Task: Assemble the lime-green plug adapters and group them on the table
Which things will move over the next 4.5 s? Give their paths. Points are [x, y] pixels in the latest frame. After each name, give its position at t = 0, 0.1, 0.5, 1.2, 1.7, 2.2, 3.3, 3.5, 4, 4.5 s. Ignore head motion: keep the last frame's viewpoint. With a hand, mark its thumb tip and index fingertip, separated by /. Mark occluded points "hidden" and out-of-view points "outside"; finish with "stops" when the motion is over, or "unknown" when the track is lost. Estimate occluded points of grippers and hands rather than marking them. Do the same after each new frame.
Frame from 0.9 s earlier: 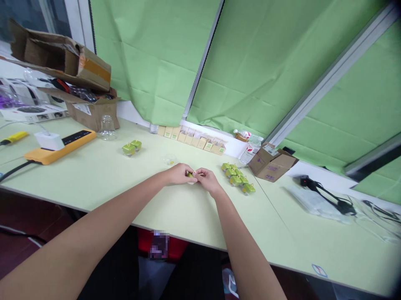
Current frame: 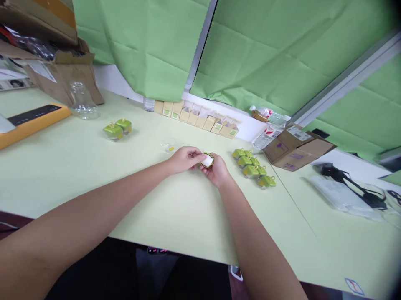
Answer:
lime-green adapter cap with white insert: [207, 161] [207, 161] [209, 159] [207, 160] [206, 160] [207, 160] [206, 155] [208, 157] [207, 155] [198, 154]
clear plastic base: [167, 148] [167, 148] [167, 148] [167, 148] [167, 148] [167, 148] [175, 147] [176, 147] [186, 157] [188, 163]
left hand: [207, 157]/[204, 160] [207, 158]/[205, 160] [208, 162]/[207, 159] [204, 165]/[206, 160] [204, 166]/[205, 163] [203, 164]/[205, 160] [174, 153]/[181, 144] [174, 153]/[180, 144] [187, 168]/[194, 151] [192, 173]/[198, 159]
right hand: [206, 152]/[203, 155] [206, 153]/[203, 155] [209, 154]/[204, 154] [207, 154]/[203, 154] [207, 154]/[203, 155] [207, 155]/[203, 154] [212, 152]/[211, 151] [213, 154]/[211, 153] [212, 151]/[213, 154] [204, 149]/[201, 150]

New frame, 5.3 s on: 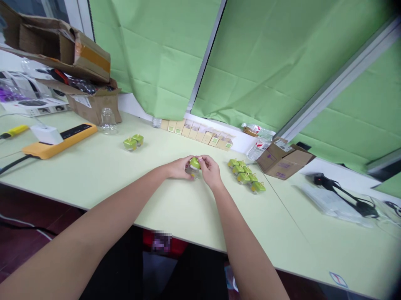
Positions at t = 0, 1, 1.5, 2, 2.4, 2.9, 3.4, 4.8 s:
lime-green adapter cap with white insert: [195, 163] [191, 167] [191, 169] [192, 170] [191, 164] [170, 153] [151, 142] [248, 187]
left hand: [194, 180]/[200, 162] [195, 173]/[199, 166] [196, 170]/[199, 165] [197, 168]/[198, 163] [196, 170]/[197, 166] [164, 147]/[164, 142] [168, 150]/[171, 143] [191, 170]/[195, 163]
right hand: [199, 159]/[197, 160] [194, 165]/[192, 166] [194, 165]/[193, 165] [194, 164]/[193, 166] [197, 163]/[198, 164] [199, 164]/[199, 165] [199, 165]/[198, 167] [243, 187]/[246, 186]

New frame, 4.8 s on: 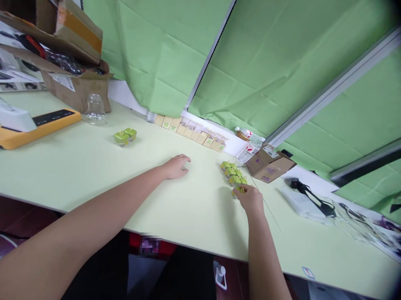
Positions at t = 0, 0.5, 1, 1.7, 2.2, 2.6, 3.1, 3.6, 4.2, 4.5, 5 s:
lime-green adapter cap: [130, 133] [130, 133] [153, 146] [186, 163] [187, 168] [188, 169] [189, 163] [205, 167] [195, 166] [190, 169] [190, 168]
lime-green adapter with clear base: [121, 137] [121, 137] hidden hidden [163, 152] stops
clear plastic base: hidden hidden hidden hidden [187, 173] [188, 174] [187, 168] [183, 162] [176, 158] [173, 156] [173, 156]
white round insert: hidden hidden hidden hidden hidden hidden hidden [201, 169] [193, 172] stops
left hand: [187, 171]/[191, 163] [186, 166]/[190, 160] [142, 139]/[139, 133] [183, 168]/[193, 154] [168, 155]/[167, 146] [180, 161]/[188, 149] [192, 172]/[194, 157] [187, 168]/[186, 159] [189, 169]/[197, 159] [194, 175]/[201, 166] [193, 177]/[200, 166]
right hand: [235, 190]/[237, 189] [242, 180]/[245, 178] [184, 165]/[181, 168] [184, 166]/[185, 159] [191, 163]/[189, 165] [192, 163]/[190, 165] [196, 159]/[193, 161] [208, 162]/[207, 163] [191, 166]/[192, 166] [192, 167]/[191, 169] [190, 170]/[190, 173]

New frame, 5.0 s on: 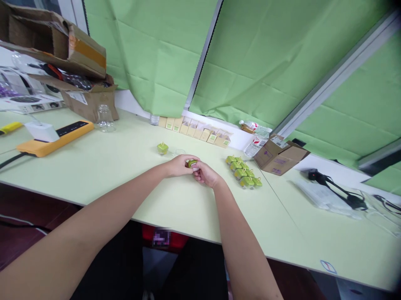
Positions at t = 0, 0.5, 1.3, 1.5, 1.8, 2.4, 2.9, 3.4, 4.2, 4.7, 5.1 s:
lime-green adapter cap: [191, 163] [192, 163] [188, 162] [187, 160] [184, 158] [185, 157] [185, 159] [188, 161] [191, 164] stops
left hand: [195, 171]/[202, 161] [194, 171]/[202, 162] [195, 170]/[196, 161] [194, 167]/[193, 160] [191, 164]/[189, 157] [191, 164]/[189, 157] [192, 166]/[191, 158] [192, 168]/[197, 159] [191, 168]/[202, 158] stops
right hand: [192, 166]/[192, 168] [189, 163]/[191, 167] [193, 165]/[195, 167] [195, 164]/[194, 163] [196, 164]/[196, 160] [198, 161]/[197, 161] [194, 165]/[197, 159] [193, 161]/[190, 161] [194, 163]/[193, 163] stops

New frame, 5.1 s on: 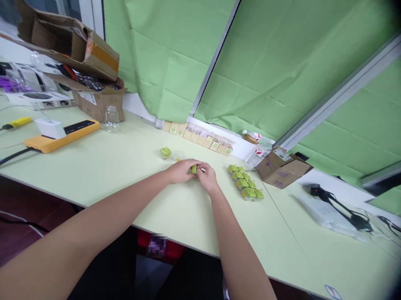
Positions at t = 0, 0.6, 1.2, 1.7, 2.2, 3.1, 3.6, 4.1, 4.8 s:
left hand: [194, 175]/[205, 164] [197, 175]/[204, 166] [198, 175]/[203, 165] [195, 173]/[200, 162] [192, 171]/[197, 160] [190, 172]/[195, 163] stops
right hand: [197, 169]/[196, 169] [198, 168]/[196, 170] [198, 167]/[196, 168] [202, 165]/[200, 166] [210, 163]/[211, 165] [207, 167]/[207, 168] [205, 169]/[205, 168] [207, 169]/[209, 169] [208, 172]/[209, 173]

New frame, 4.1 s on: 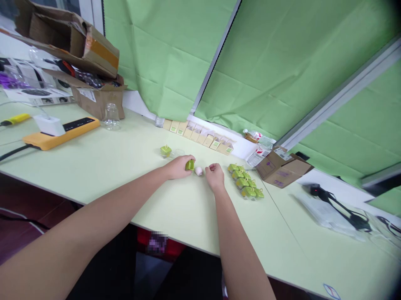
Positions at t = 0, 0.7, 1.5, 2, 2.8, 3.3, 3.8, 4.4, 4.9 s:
right hand: [208, 168]/[209, 168] [209, 171]/[209, 172] [208, 172]/[208, 172] [207, 172]/[208, 172] [212, 171]/[211, 170] [209, 164]/[209, 163] [202, 163]/[200, 162] [198, 166]/[194, 167] [197, 167]/[194, 168]

